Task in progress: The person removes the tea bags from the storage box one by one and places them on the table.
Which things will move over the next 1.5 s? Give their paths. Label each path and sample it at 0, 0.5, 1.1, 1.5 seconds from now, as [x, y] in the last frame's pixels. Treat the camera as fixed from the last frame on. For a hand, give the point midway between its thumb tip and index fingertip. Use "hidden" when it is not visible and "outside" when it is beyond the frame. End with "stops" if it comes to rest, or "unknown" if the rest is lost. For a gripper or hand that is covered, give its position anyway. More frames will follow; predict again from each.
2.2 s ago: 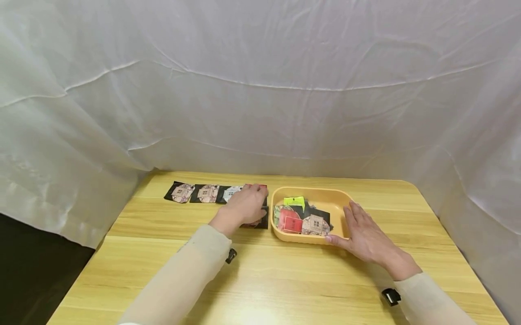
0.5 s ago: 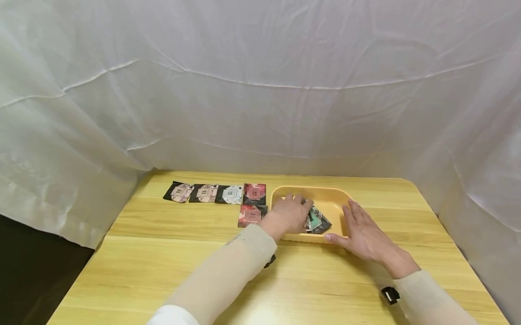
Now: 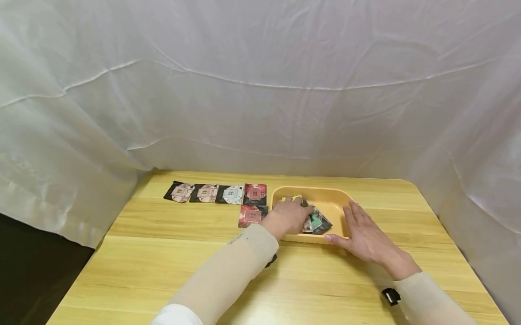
beige and black tea bag: [306, 217] [304, 212] [302, 203] [294, 198]
left hand: [311, 219] [310, 218] [306, 210] [299, 205]

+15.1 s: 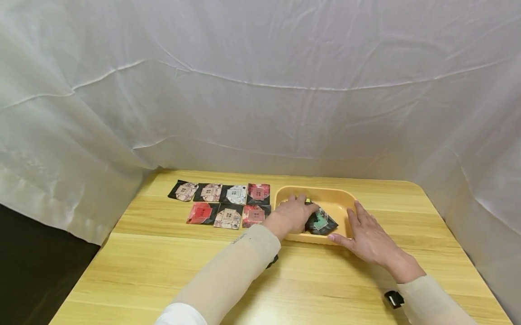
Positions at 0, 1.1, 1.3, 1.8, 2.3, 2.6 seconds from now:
green floral tea bag: hidden [309, 204] [307, 204] [307, 203] [308, 203] [294, 205]
left hand: [315, 217] [314, 215] [312, 215] [312, 214] [312, 213] [300, 209]

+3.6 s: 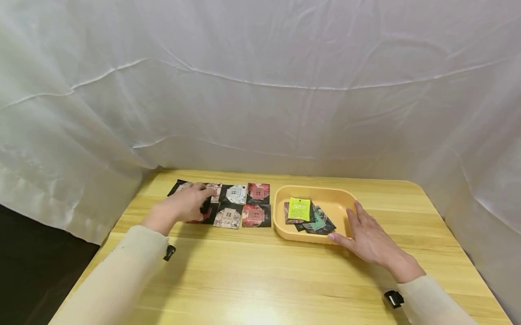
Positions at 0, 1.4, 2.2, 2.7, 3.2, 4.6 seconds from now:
green floral tea bag: [205, 205] [181, 212] [184, 213] [173, 213] stops
left hand: [212, 205] [187, 211] [193, 208] [228, 202] [273, 202] [302, 217]

